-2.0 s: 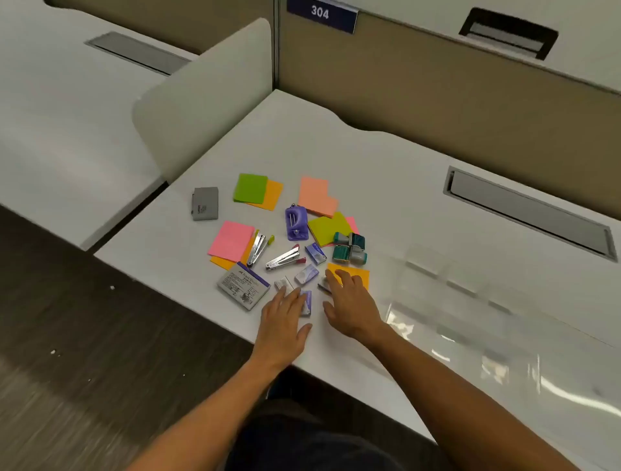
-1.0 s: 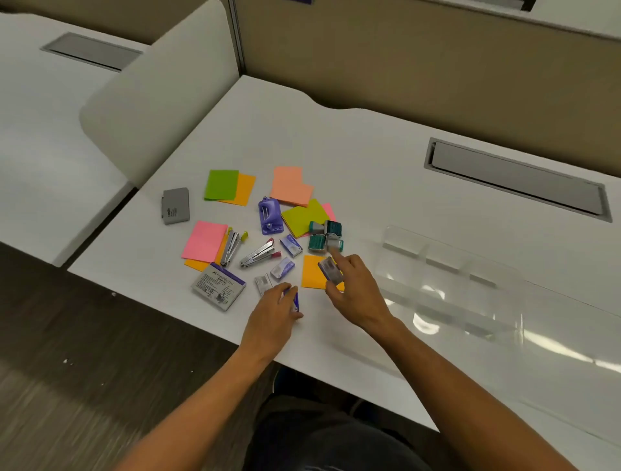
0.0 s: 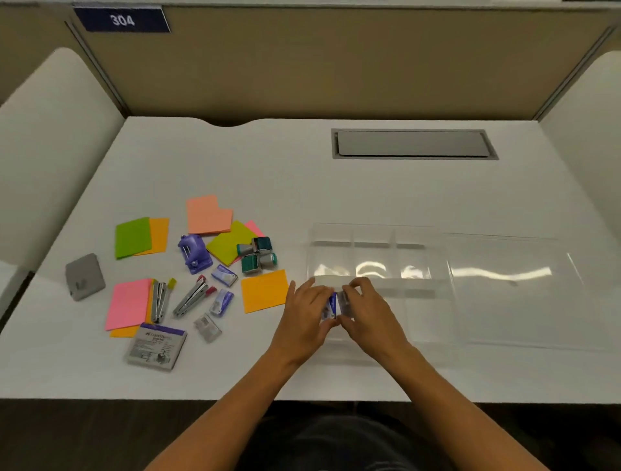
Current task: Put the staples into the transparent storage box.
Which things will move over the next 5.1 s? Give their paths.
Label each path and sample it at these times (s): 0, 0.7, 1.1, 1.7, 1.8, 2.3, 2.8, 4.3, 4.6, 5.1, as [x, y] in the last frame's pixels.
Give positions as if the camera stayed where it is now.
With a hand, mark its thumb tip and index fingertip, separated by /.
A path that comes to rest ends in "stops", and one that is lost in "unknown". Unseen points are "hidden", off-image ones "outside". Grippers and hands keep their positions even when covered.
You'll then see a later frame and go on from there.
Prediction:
small grey-white staple box: [208, 328] [208, 328] [208, 328] [208, 328] [209, 329] [216, 332] [222, 335] [323, 310] [322, 308] [317, 309]
small purple staple box: [222, 303] [222, 303] [222, 303] [222, 303] [222, 303] [222, 303] [235, 329] [341, 303] [336, 298] [330, 300]
left hand: [340, 317]/[332, 287] [338, 306]/[328, 274] [321, 311]/[306, 279] [253, 342]/[238, 309] [242, 350]/[227, 316] [231, 337]/[213, 310] [228, 347]/[218, 321] [333, 318]/[329, 290] [331, 317]/[328, 290] [320, 318]/[311, 285]
right hand: [335, 314]/[342, 291] [329, 309]/[340, 284] [313, 302]/[319, 275] [258, 316]/[249, 281] [252, 321]/[240, 285] [233, 328]/[211, 298] [241, 330]/[226, 320] [330, 305]/[337, 289] [327, 300]/[334, 284] [320, 303]/[328, 283]

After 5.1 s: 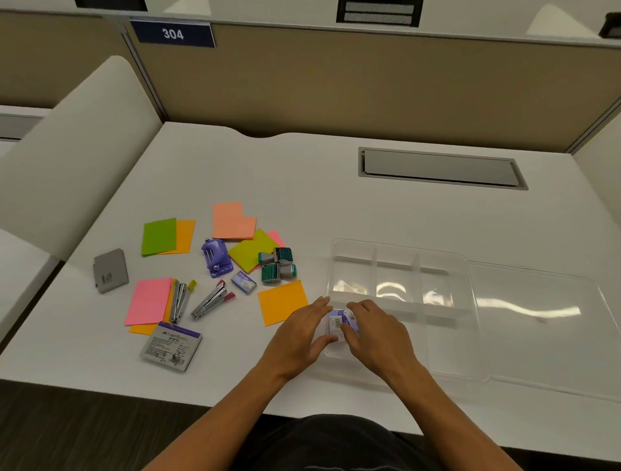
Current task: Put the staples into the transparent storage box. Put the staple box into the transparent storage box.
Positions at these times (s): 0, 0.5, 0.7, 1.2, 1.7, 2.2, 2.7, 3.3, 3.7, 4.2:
small purple staple box: [244, 283] [244, 283] [244, 283] [244, 283] [241, 276] [238, 284] [250, 278] [328, 299] [344, 312] [355, 318]
flat printed box with purple stripe: [172, 347] [172, 347] [172, 347] [172, 347] [185, 344] [175, 346] [191, 330] [250, 313] [285, 300] [333, 312]
left hand: [337, 337]/[330, 302] [306, 334]/[297, 305] [284, 333]/[275, 307] [218, 336]/[211, 313] [200, 359]/[164, 323] [181, 358]/[161, 319] [195, 337]/[185, 301] [246, 314]/[250, 291] [288, 305]/[284, 283] [347, 327]/[333, 285]
right hand: [339, 321]/[348, 302] [312, 320]/[316, 302] [290, 324]/[291, 303] [246, 332]/[246, 306] [245, 306]/[233, 277] [235, 292]/[239, 276] [247, 290]/[249, 264] [325, 304]/[330, 288] [339, 318]/[347, 306] [382, 311]/[383, 301]

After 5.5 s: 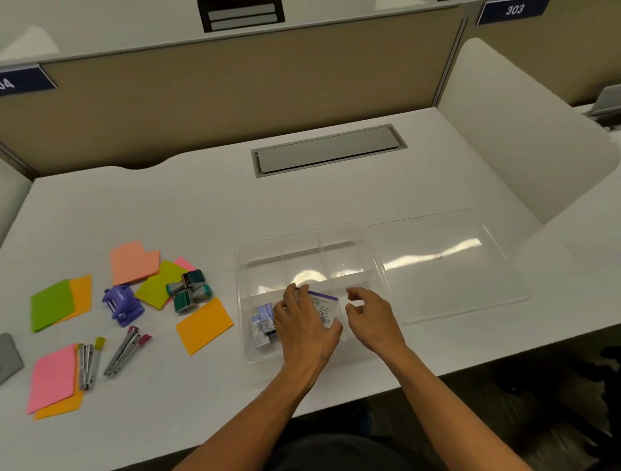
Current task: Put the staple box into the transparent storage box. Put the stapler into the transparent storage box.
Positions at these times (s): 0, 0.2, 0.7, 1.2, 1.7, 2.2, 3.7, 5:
left hand: [338, 318]/[305, 285] [347, 313]/[305, 284] [345, 311]/[301, 291] [344, 309]/[298, 288] [339, 330]/[317, 281] [323, 336]/[329, 292] [232, 332]/[211, 300] [19, 377]/outside
right hand: [348, 304]/[349, 287] [349, 306]/[351, 285] [345, 307]/[348, 284] [343, 306]/[347, 285] [347, 298]/[351, 282] [344, 293]/[347, 279] [232, 316]/[229, 290] [97, 379]/[83, 350]

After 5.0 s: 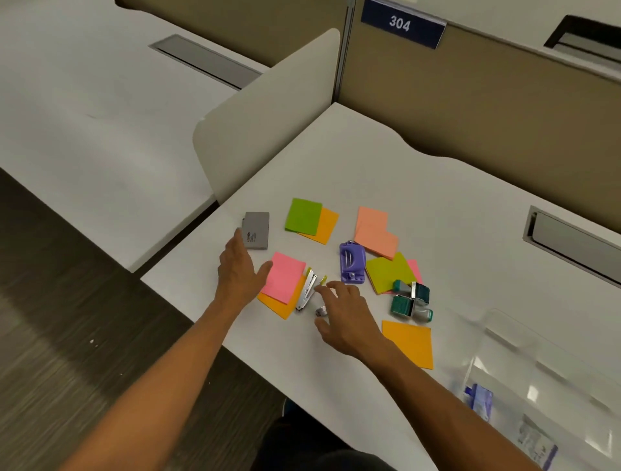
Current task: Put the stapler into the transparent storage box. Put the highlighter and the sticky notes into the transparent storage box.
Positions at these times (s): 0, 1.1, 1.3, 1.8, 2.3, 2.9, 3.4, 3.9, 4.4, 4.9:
flat grey case: [255, 230] [255, 233] [284, 242] [426, 308] [548, 447] outside [549, 468] stops
silver stapler with red tips: [322, 312] [346, 329] [371, 339] [521, 414] outside outside outside outside outside outside
left hand: [270, 262]/[236, 231] [261, 257]/[241, 234] [299, 264]/[272, 238] [421, 329]/[420, 300] [536, 438]/[530, 419] outside/[535, 439] [567, 456]/[543, 430] [515, 411]/[496, 389] [422, 353]/[410, 338] [301, 311]/[293, 294]
right hand: [315, 316]/[317, 282] [348, 336]/[345, 320] [372, 349]/[371, 332] [514, 423]/[518, 395] outside outside outside/[602, 453] [544, 427]/[547, 406] [444, 384]/[443, 358] [352, 347]/[352, 322]

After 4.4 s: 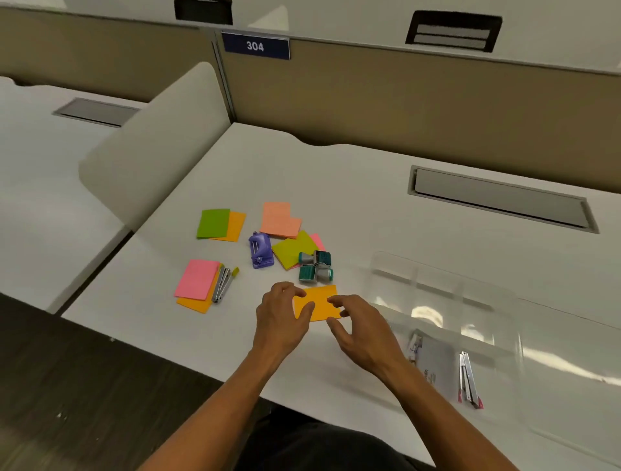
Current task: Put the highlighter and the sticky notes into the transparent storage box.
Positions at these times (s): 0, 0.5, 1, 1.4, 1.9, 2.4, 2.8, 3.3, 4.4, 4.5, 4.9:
silver stapler with yellow tips: [224, 284] [224, 284] [224, 284] [235, 270] [251, 279] [273, 299] [309, 300] [351, 309] [445, 309] stops
pink and orange sticky note stack: [197, 281] [197, 281] [200, 275] [216, 278] [226, 284] [236, 294] [248, 301] [266, 291] [386, 283] [386, 284] [392, 292]
left hand: [312, 300]/[304, 292] [210, 298]/[201, 287] [204, 289]/[174, 274] [227, 298]/[190, 275] [233, 305]/[203, 280] [238, 303]/[218, 293] [241, 306]/[232, 307] [265, 296]/[253, 291] [381, 284]/[382, 269] [385, 284]/[383, 270] [381, 296]/[384, 277]
right hand: [327, 317]/[328, 299] [255, 314]/[255, 294] [211, 293]/[223, 265] [226, 289]/[233, 278] [244, 298]/[245, 281] [266, 308]/[262, 286] [300, 310]/[300, 286] [343, 315]/[345, 291] [454, 313]/[476, 295] [457, 314]/[479, 296] [460, 313]/[472, 295]

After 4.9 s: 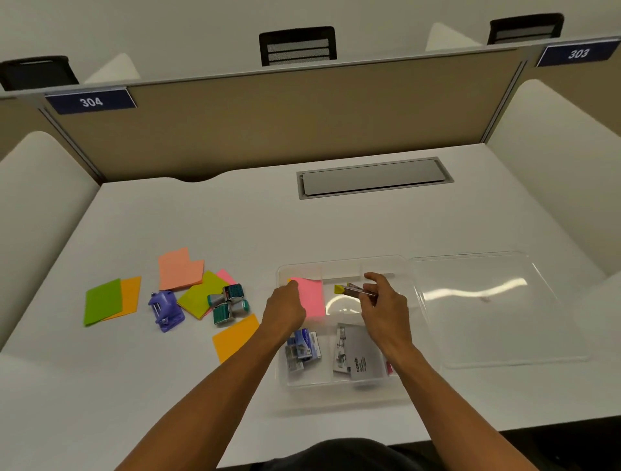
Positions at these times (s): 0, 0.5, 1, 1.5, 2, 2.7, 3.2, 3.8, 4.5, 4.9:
silver stapler with yellow tips: [354, 291] [340, 290] [335, 293] [335, 294] [335, 294] [335, 294] [335, 294] [333, 291] [331, 289] [331, 285]
orange sticky note pad: [235, 338] [235, 338] [235, 338] [235, 338] [235, 338] [231, 345] [231, 356] [238, 318] [285, 281] [299, 302]
left hand: [295, 307]/[295, 287] [303, 297]/[297, 285] [301, 300]/[297, 287] [274, 314]/[272, 297] [243, 340]/[231, 319] [240, 358]/[222, 325] [221, 347]/[223, 342] [221, 308]/[217, 296] [267, 287]/[266, 273] [287, 308]/[286, 299]
right hand: [362, 293]/[367, 274] [346, 288]/[345, 280] [337, 302]/[333, 285] [293, 305]/[292, 279] [253, 326]/[250, 299] [231, 361]/[224, 324] [236, 362]/[228, 329] [295, 290]/[290, 275] [333, 304]/[337, 279] [334, 297]/[339, 284]

